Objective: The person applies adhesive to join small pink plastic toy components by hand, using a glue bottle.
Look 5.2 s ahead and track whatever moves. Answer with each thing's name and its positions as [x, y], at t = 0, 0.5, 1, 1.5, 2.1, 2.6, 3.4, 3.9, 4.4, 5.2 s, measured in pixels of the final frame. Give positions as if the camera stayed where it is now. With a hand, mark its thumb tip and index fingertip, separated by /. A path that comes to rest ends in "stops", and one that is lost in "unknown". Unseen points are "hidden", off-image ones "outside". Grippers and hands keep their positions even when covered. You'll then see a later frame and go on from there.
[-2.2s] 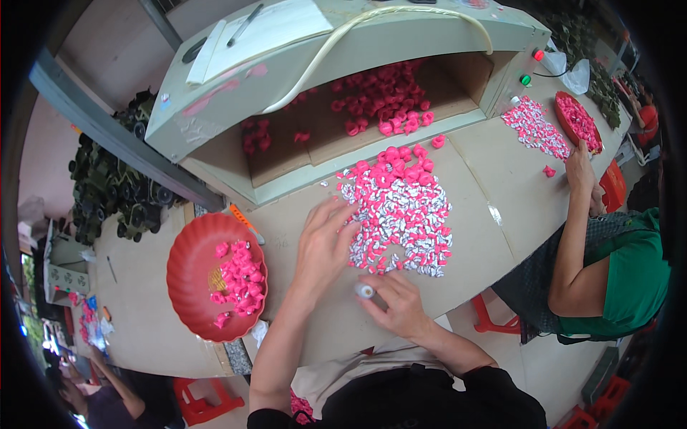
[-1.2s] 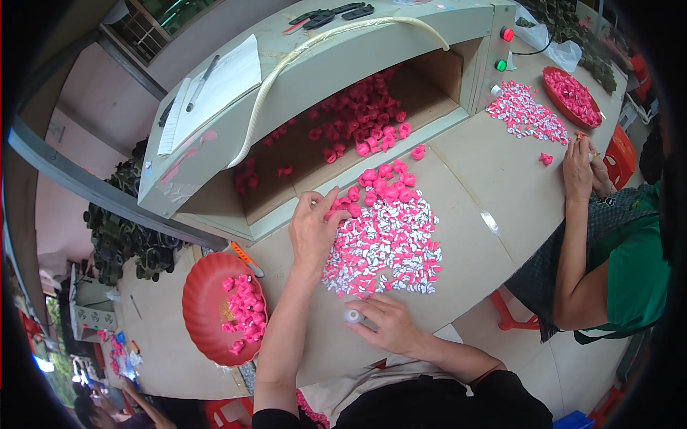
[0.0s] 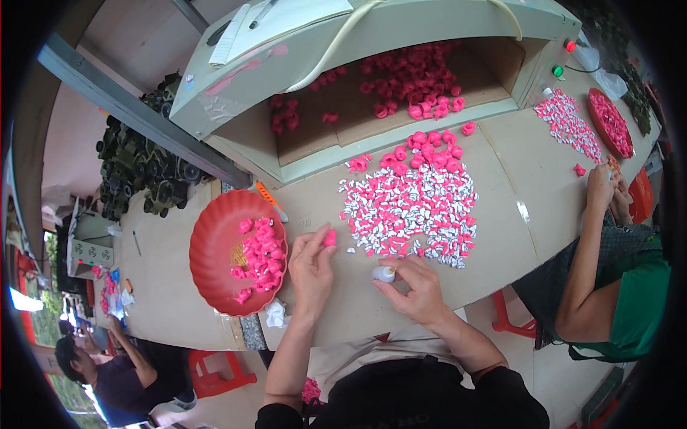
glue bottle with yellow nozzle: [383, 275] [372, 288] [390, 288] [393, 308] [393, 310] [398, 305] [396, 304] [405, 291] [356, 284] [356, 284]
pink plastic toy body: [330, 238] [358, 296] [366, 300] [362, 298] [363, 298] [363, 297] [362, 297] [362, 300] [350, 313] [374, 315]
left hand: [330, 247]/[331, 225] [349, 299]/[352, 284] [366, 311]/[364, 296] stops
right hand: [379, 282]/[383, 264] [370, 293]/[372, 274] [386, 300]/[391, 276] [393, 319]/[396, 295] [395, 318]/[397, 297] [400, 313]/[400, 293] [397, 313]/[398, 293] [403, 306]/[404, 281] [385, 290]/[384, 274] [385, 315]/[384, 309]

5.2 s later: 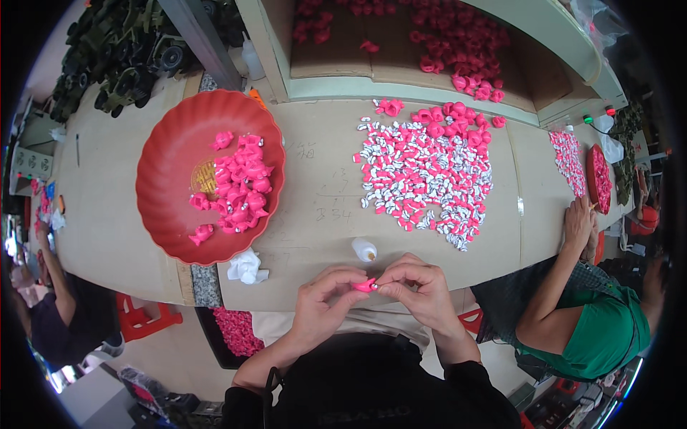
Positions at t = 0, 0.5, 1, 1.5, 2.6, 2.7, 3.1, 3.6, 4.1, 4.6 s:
glue bottle with yellow nozzle: [364, 250] [364, 250] [364, 250] [364, 250] [390, 247] [402, 249] [404, 261] [398, 289] stops
pink plastic toy body: [365, 286] [372, 292] [372, 297] [370, 299] hidden hidden hidden hidden hidden hidden
pink plastic toy body: [393, 107] [393, 107] [393, 107] [393, 107] [404, 115] [399, 150] [359, 257] [343, 268] stops
left hand: [361, 293]/[363, 277] [364, 293]/[373, 281] [363, 296]/[373, 289] [364, 300]/[372, 291] [393, 124]/[399, 109] [394, 158]/[396, 139] [359, 272]/[362, 243] [349, 275]/[344, 258] stops
right hand: [379, 288]/[380, 282] [381, 294]/[378, 284] [377, 297]/[379, 291] [376, 299]/[376, 295] [373, 258]/[381, 236] [382, 260]/[390, 237] [391, 271]/[398, 245] [384, 300]/[395, 275] [380, 298]/[391, 277] [385, 294]/[394, 274]

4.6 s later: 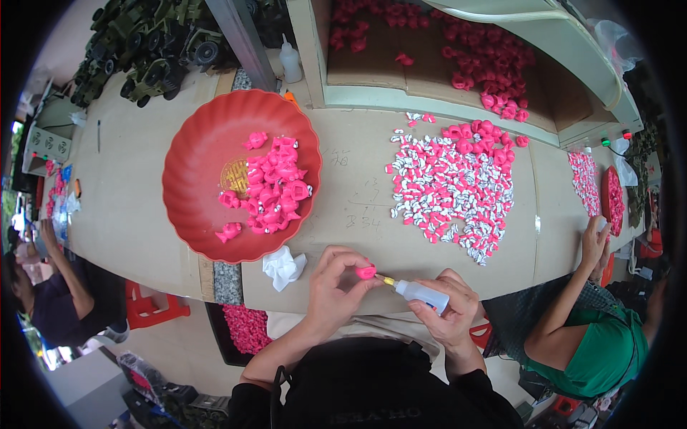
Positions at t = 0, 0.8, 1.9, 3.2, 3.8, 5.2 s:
glue bottle with yellow nozzle: [422, 295] [394, 255] [396, 256] [396, 256] [396, 256] [431, 265]
pink plastic toy body: [366, 272] [360, 282] [381, 288] [396, 303] [389, 306] hidden
pink plastic toy body: [452, 133] [452, 133] [452, 133] [452, 133] [452, 133] [380, 245]
small pink and white toy insert: hidden hidden [415, 269] [402, 299] hidden hidden
left hand: [376, 280]/[366, 265] [371, 294]/[363, 275] [380, 301]/[380, 279] [387, 302]/[400, 293] [385, 311]/[393, 299] [386, 258]/[391, 227]
right hand: [407, 302]/[417, 283] [390, 264]/[398, 243] [419, 273]/[424, 267] [403, 304]/[403, 301] [395, 307]/[397, 304] [408, 273]/[421, 248]

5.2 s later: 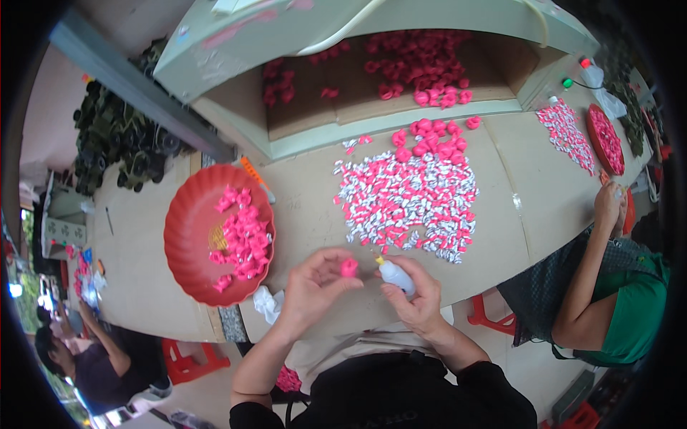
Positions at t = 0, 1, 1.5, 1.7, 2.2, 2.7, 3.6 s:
glue bottle with yellow nozzle: [396, 277] [386, 308] [387, 308] [387, 307] [364, 280] [341, 276] [341, 276]
pink plastic toy body: [349, 268] [347, 296] [345, 295] [345, 296] [344, 306] [343, 312] [356, 311]
small pink and white toy insert: [385, 249] [385, 249] [385, 249] [385, 249] [385, 249] [382, 249] [357, 307]
left hand: [354, 279]/[352, 251] [355, 306]/[348, 290] [354, 305]/[346, 290] [355, 305]/[346, 290] [352, 317]/[345, 301] [351, 320]/[344, 305] [362, 320]/[359, 302]
right hand: [379, 288]/[386, 262] [381, 318]/[386, 296] [385, 317]/[388, 297] [385, 315]/[388, 295] [371, 288]/[372, 266] [395, 255]/[397, 247] [376, 317]/[364, 305]

